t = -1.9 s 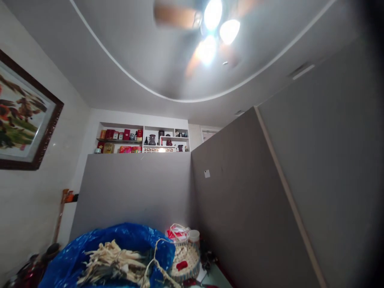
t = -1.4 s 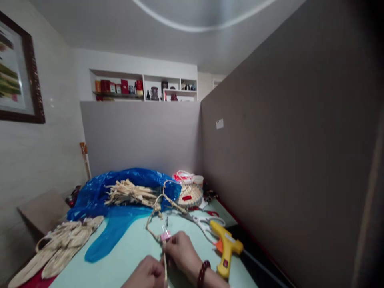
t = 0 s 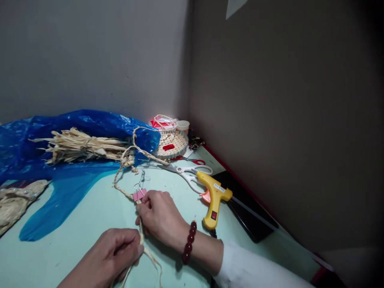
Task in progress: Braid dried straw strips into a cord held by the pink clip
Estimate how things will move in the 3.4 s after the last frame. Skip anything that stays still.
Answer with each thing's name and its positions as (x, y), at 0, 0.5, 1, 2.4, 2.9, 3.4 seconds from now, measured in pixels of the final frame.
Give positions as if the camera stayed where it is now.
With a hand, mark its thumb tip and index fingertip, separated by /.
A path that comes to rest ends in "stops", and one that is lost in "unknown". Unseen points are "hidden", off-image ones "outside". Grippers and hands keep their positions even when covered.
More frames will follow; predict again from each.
braided straw cord: (116, 182) (103, 187) (110, 180) (107, 183) (109, 182) (111, 181)
right hand: (142, 210)/(138, 219) (137, 205)/(139, 213) (136, 204)/(142, 213) (138, 203)/(146, 210) unknown

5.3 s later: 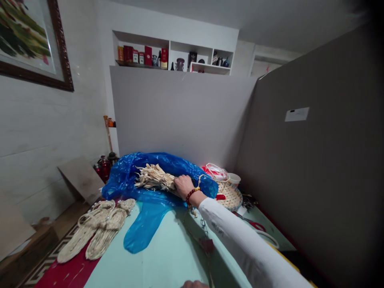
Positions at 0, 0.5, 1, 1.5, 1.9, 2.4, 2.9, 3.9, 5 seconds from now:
wide dried husk strip: hidden hidden hidden hidden hidden (181, 181) (239, 116) (221, 228) (214, 233)
right hand: (174, 188)/(175, 182) (173, 188)/(173, 182) (173, 192)/(173, 186) (174, 196)/(174, 189) unknown

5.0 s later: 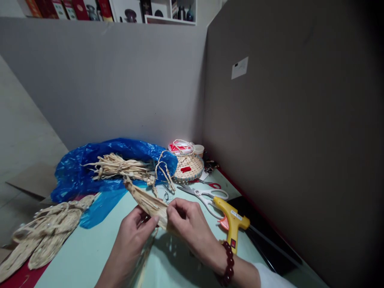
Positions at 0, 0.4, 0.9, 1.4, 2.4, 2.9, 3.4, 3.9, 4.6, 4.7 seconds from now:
wide dried husk strip: (155, 209) (156, 218) (151, 226) (163, 237) (164, 256) (164, 263) (166, 269) (162, 273) (166, 280) (167, 280)
left hand: (164, 213)/(160, 204) (157, 208)/(148, 197) (150, 212)/(148, 206) (164, 213)/(163, 212) (163, 213)/(167, 207) (159, 212)/(161, 216) (161, 214)/(159, 228) (161, 220)/(155, 235) (163, 224)/(157, 237) (164, 222)/(159, 234)
right hand: (169, 208)/(170, 221) (166, 211)/(169, 228) (156, 239)/(163, 243) (165, 209)/(168, 217) (164, 210)/(167, 214) (159, 219)/(164, 217) (159, 221)/(163, 219) (162, 226)/(162, 223) (163, 230)/(160, 228) (163, 229)/(160, 226)

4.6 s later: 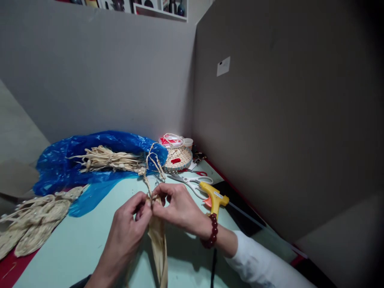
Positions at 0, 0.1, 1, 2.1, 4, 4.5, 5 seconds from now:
wide dried husk strip: (158, 242) (159, 241) (142, 253) (60, 253) (176, 204) (180, 212) (186, 218)
left hand: (155, 201)/(150, 212) (155, 198)/(151, 209) (141, 194)/(140, 199) (66, 197)/(68, 204) unknown
right hand: (155, 205)/(152, 204) (154, 204)/(152, 202) (143, 197)/(140, 198) unknown

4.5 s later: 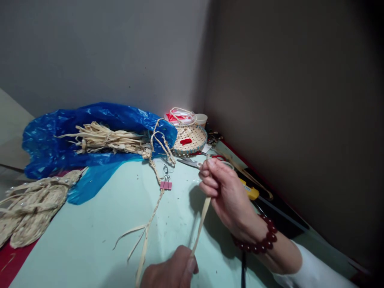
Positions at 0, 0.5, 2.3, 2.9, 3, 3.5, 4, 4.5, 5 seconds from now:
braided straw cord: (157, 174) (157, 174) (151, 183) (149, 181) (149, 181) (151, 177) (158, 173) (158, 169) (158, 168)
wide dried husk strip: (203, 218) (213, 229) (228, 261) (213, 221) (212, 220) (207, 207) (205, 214) (204, 213) (201, 212)
right hand: (206, 160)/(210, 171) (207, 158)/(212, 168) (169, 214)/(181, 225) (164, 182)/(174, 191) (163, 179)/(172, 189) (166, 180)/(168, 186) (162, 174)/(170, 180) (164, 176)/(165, 181) (164, 175)/(165, 177)

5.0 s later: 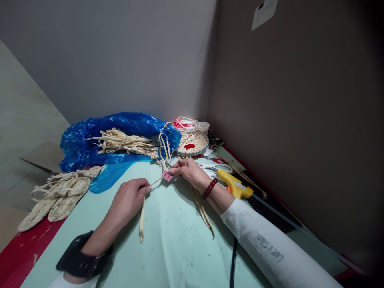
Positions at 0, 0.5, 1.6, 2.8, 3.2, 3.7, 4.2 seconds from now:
wide dried husk strip: (200, 206) (199, 208) (222, 237) (218, 233) stops
left hand: (151, 186)/(150, 195) (158, 185)/(157, 193) (169, 197)/(170, 201) (166, 196)/(163, 203) (166, 197)/(168, 200) (168, 199)/(169, 200) (169, 195)/(168, 204)
right hand: (169, 172)/(170, 174) (166, 172)/(166, 176) (170, 208)/(165, 200) (170, 201)/(184, 205) stops

